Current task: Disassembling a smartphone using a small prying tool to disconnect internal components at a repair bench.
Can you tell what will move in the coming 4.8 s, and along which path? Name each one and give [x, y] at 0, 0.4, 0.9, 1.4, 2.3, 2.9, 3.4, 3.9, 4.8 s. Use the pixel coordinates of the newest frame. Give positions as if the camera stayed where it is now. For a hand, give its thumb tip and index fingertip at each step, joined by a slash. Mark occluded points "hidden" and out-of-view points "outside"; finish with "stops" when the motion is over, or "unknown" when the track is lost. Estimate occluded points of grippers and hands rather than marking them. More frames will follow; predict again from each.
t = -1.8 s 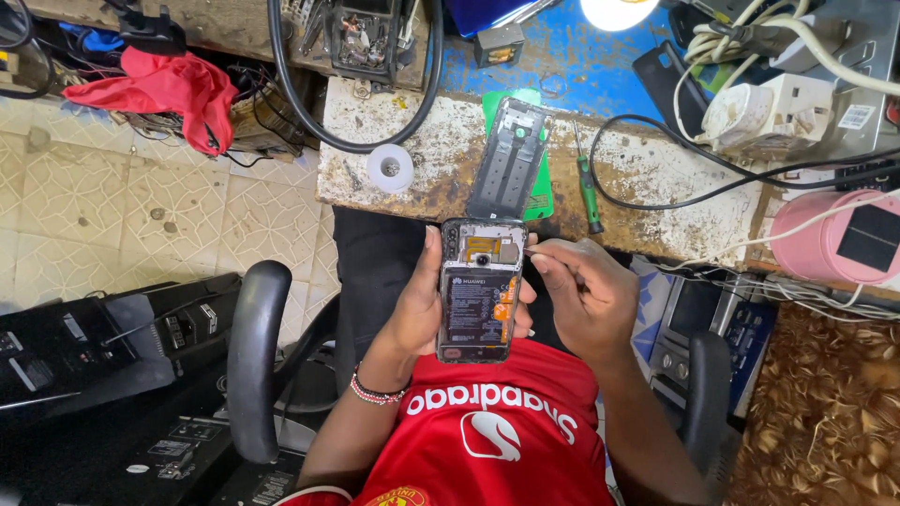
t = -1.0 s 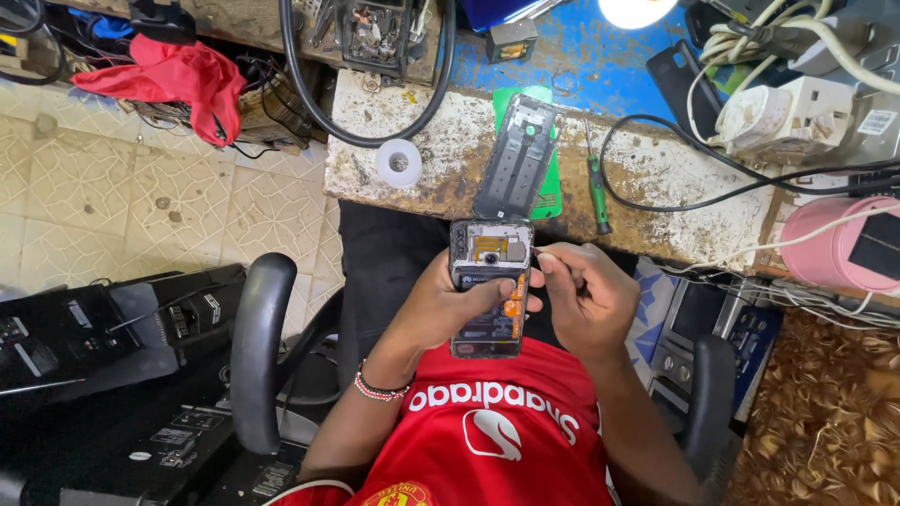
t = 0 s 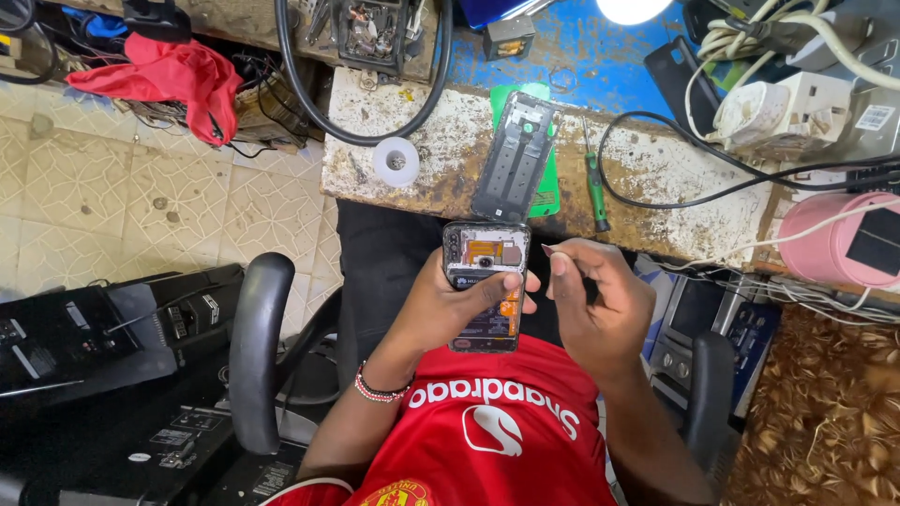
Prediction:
small metal prying blade: [546, 249] [536, 245] [529, 236] [541, 244] [534, 254] [533, 260] [542, 251] [551, 241] hidden
left hand: [527, 286]/[528, 272] [532, 288]/[526, 267] [527, 283]/[512, 271] [536, 292]/[535, 277] [528, 284]/[525, 266] [535, 292]/[535, 281] [523, 268]/[528, 260] [519, 259]/[524, 247] [498, 270]/[515, 251]
right hand: [563, 256]/[552, 251] [549, 255]/[543, 246] [544, 243]/[534, 241] [560, 244]/[547, 240] [548, 262]/[537, 253] [552, 254]/[542, 252] [566, 247]/[551, 232] [514, 268]/[519, 246] [510, 266]/[519, 246]

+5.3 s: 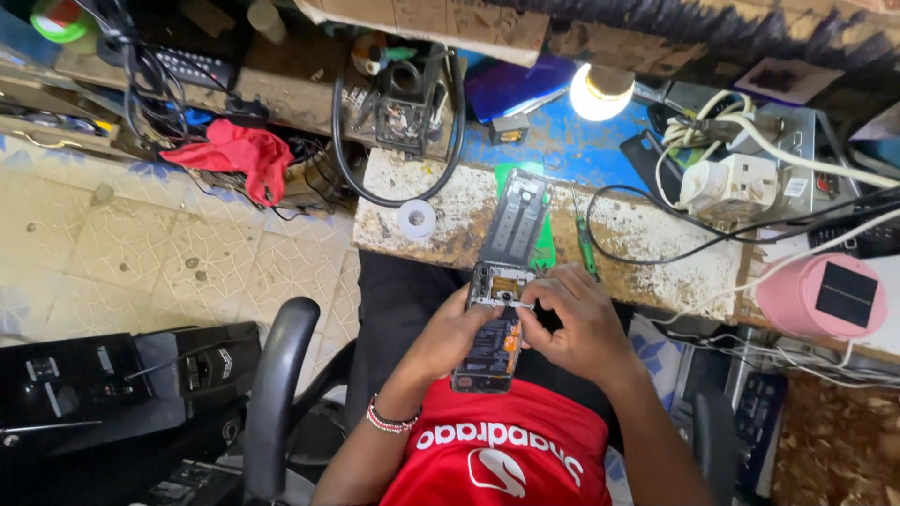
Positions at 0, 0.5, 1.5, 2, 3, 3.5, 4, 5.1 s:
opened smartphone: [492, 329] [498, 333] [482, 334] [480, 325] hidden hidden [533, 314] [537, 295]
silver motherboard cover plate: [502, 287] [507, 289] [493, 286] [488, 277] hidden hidden [532, 266] [541, 248]
left hand: [503, 316]/[518, 302] [514, 330]/[534, 313] [495, 303]/[511, 294] [490, 296]/[502, 283] [357, 290]/[361, 238] unknown
right hand: [519, 302]/[524, 298] [523, 291]/[537, 302] [508, 312]/[517, 301] [501, 310]/[501, 262] unknown

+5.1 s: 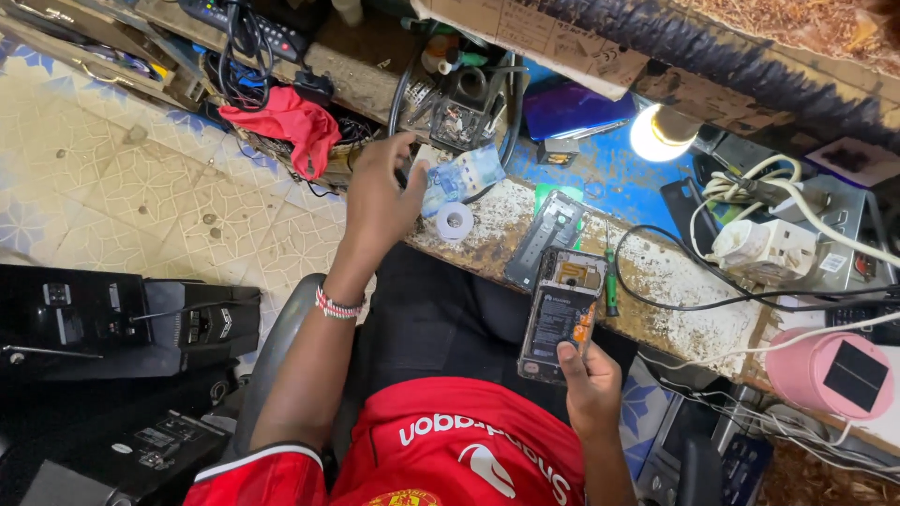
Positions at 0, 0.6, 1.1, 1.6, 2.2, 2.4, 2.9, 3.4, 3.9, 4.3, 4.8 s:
opened smartphone: [561, 316] [511, 313] [506, 330] [510, 333] [510, 346] [506, 356] [503, 357] [491, 339] [466, 314] [471, 309] [458, 310]
silver motherboard cover plate: [574, 271] [520, 273] [525, 293] [532, 298] [551, 280] [558, 297] [562, 287] [619, 255] [571, 235] stops
small metal prying blade: hidden hidden [564, 288] [582, 280] hidden hidden hidden hidden hidden hidden hidden
left hand: [421, 165]/[412, 138] [522, 301]/[535, 280] [521, 330]/[538, 293] [528, 318]/[546, 300] [524, 309]/[543, 313] [529, 313]/[548, 313] [531, 308]/[546, 326] [512, 286]/[534, 299] [487, 278]/[497, 292] [489, 272]/[498, 284] [472, 269]/[488, 292]
right hand: [564, 347]/[556, 362] [556, 331]/[558, 335] [542, 309]/[545, 284] [567, 302]/[555, 285] [585, 272]/[563, 287] [550, 295]/[547, 278] [561, 282]/[551, 280] [623, 236]/[616, 250] [572, 233]/[584, 216] [593, 253]/[607, 231] [591, 299]/[578, 312]

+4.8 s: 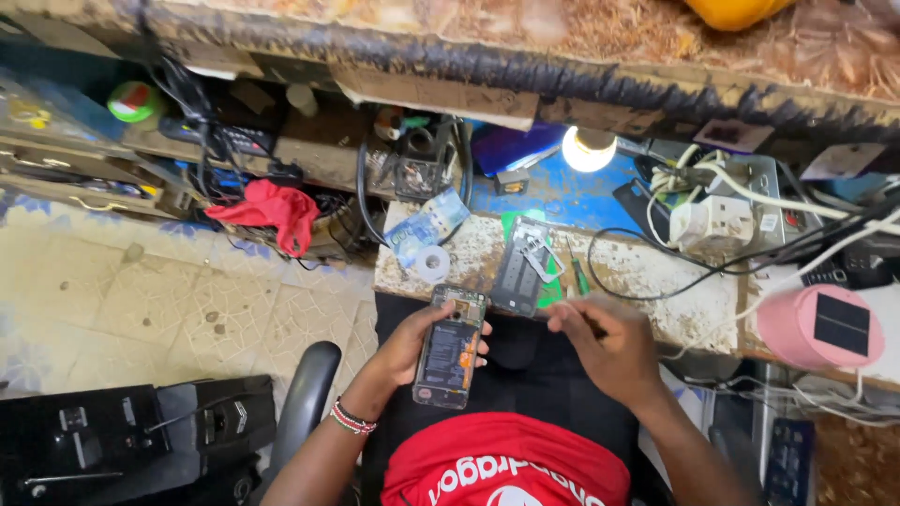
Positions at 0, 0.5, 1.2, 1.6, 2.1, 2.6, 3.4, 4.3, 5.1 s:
opened smartphone: [449, 347] [447, 358] [445, 364] [444, 365] [436, 355] [429, 346] [427, 347] [428, 347] [479, 400]
left hand: [453, 305]/[474, 324] [434, 294]/[490, 311] [431, 302]/[486, 319] [431, 302]/[488, 319] [410, 287]/[472, 317] [404, 285]/[469, 317] [395, 284]/[468, 320] [395, 287]/[468, 323] [485, 338]/[523, 418]
right hand: [559, 307]/[550, 322] [565, 328]/[573, 328] outside outside [494, 213]/[489, 207] [486, 322]/[476, 339] [486, 344]/[469, 372] [465, 361]/[474, 417] [552, 355]/[523, 352]

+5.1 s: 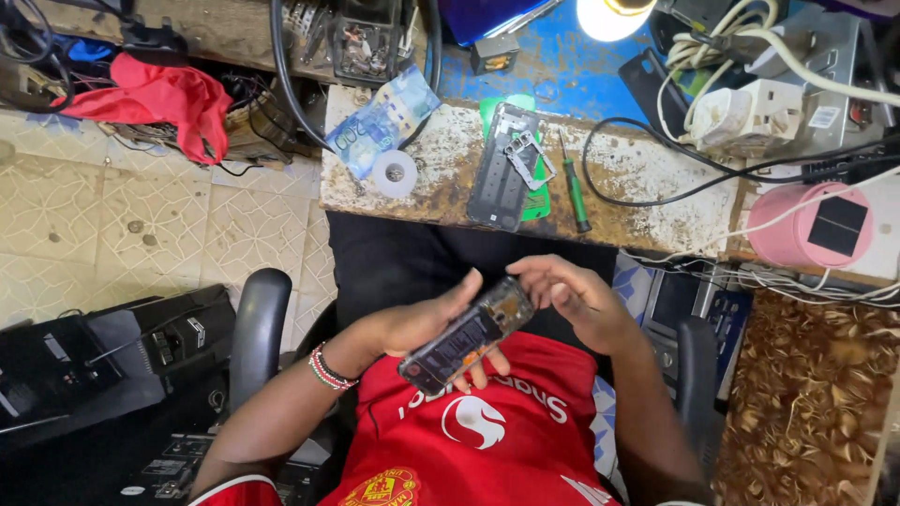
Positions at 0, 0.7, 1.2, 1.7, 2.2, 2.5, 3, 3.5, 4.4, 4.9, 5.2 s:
opened smartphone: [465, 336] [465, 280] [449, 300] [452, 299] [455, 296] [454, 296] [456, 295] [479, 296] [516, 330] [504, 299] [497, 299]
left hand: [471, 268]/[513, 348] [509, 324]/[534, 282] [499, 343]/[528, 312] [493, 346]/[522, 304] [503, 345]/[528, 304] [505, 344]/[529, 305] [506, 341]/[529, 304] [450, 349]/[471, 288] [474, 266]/[565, 292] [447, 236]/[548, 245] [438, 244]/[539, 242]
right hand: [551, 285]/[512, 275] [552, 354]/[533, 315] [557, 354]/[528, 339] [557, 348]/[527, 343] [554, 361]/[532, 342] [556, 359]/[532, 341] [556, 361]/[534, 340] [576, 313]/[548, 302] outside [783, 398]/[771, 367] [596, 474]/[568, 499]

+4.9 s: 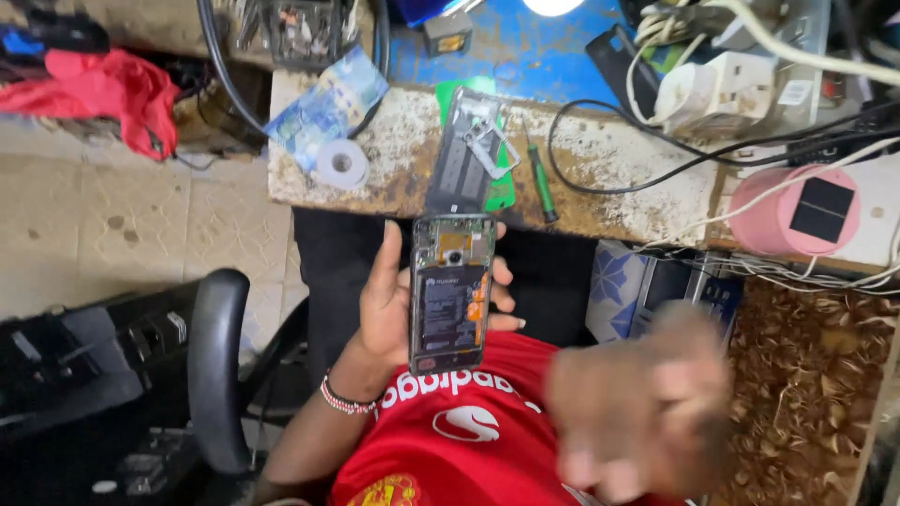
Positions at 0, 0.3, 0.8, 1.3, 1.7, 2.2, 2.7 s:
opened smartphone: [451, 291] [444, 292] [436, 294] [433, 301] [434, 303] [426, 291] [511, 253]
left hand: [388, 224]/[500, 232] [378, 233]/[489, 229] [374, 242]/[471, 232] [370, 234]/[458, 227] [372, 231]/[460, 242] [329, 228]/[438, 219] [305, 223]/[382, 207]
right hand: [724, 404]/[710, 370] [507, 493]/outside [478, 328]/[471, 299] [455, 330]/[447, 302] [482, 314]/[459, 308] [501, 304]/[485, 294] [554, 298]/[534, 276]

